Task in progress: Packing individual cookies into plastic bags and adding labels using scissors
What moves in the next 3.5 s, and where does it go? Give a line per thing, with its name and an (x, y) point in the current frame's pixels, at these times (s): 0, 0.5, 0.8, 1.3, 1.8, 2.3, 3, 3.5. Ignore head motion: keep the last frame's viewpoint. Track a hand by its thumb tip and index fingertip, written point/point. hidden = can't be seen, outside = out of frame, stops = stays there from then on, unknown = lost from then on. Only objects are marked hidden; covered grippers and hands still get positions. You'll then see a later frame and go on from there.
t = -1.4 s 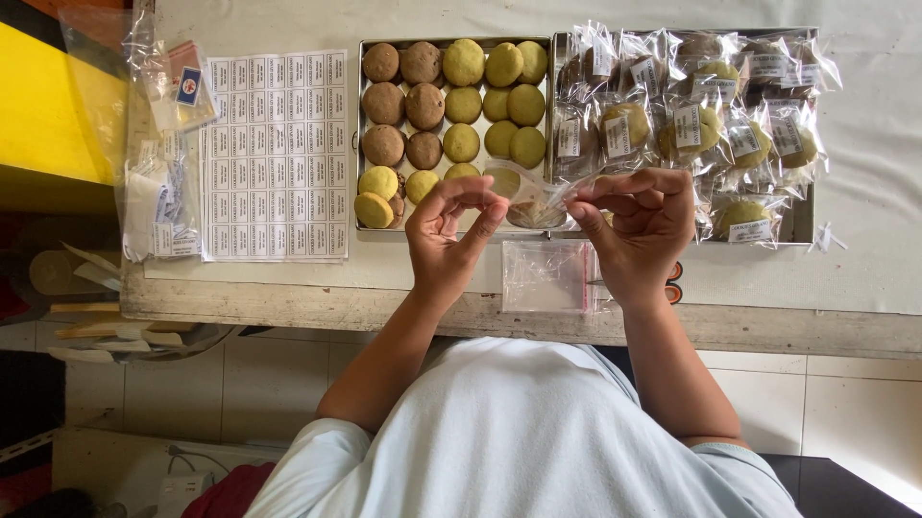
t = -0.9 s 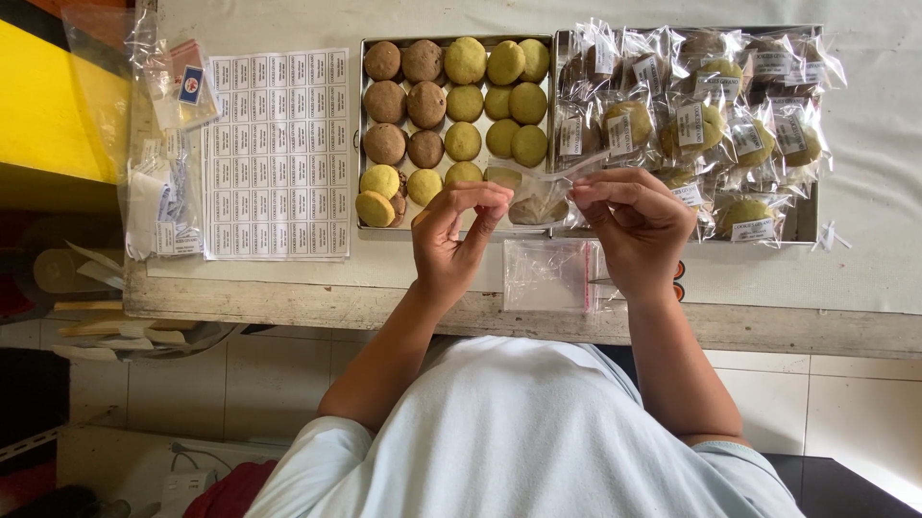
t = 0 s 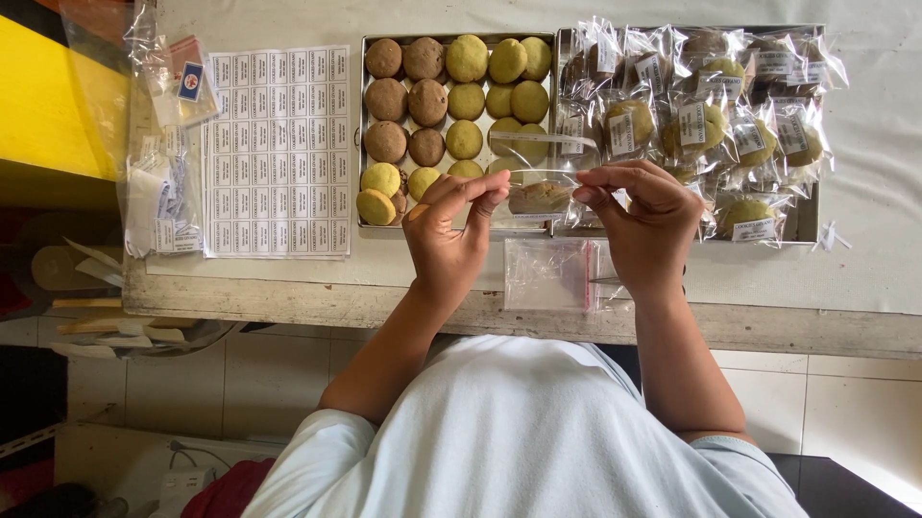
green cookie in clear labeled bag: (540, 193) (539, 194) (543, 190) (545, 192) (546, 200) (551, 207) (719, 179) (756, 216)
left hand: (507, 186)/(512, 175) (508, 191)/(510, 173) (510, 189)/(515, 172) (506, 189)/(515, 171) (508, 180)/(512, 190) (543, 223)/(514, 165) (507, 235)/(502, 196) (289, 172)/(283, 161)
right hand: (573, 183)/(580, 174) (572, 179)/(575, 166) (577, 172)/(579, 164) (582, 170)/(586, 173) (591, 167)/(599, 183) (590, 169)/(589, 181) (722, 203)/(769, 156) (765, 229)/(791, 214)

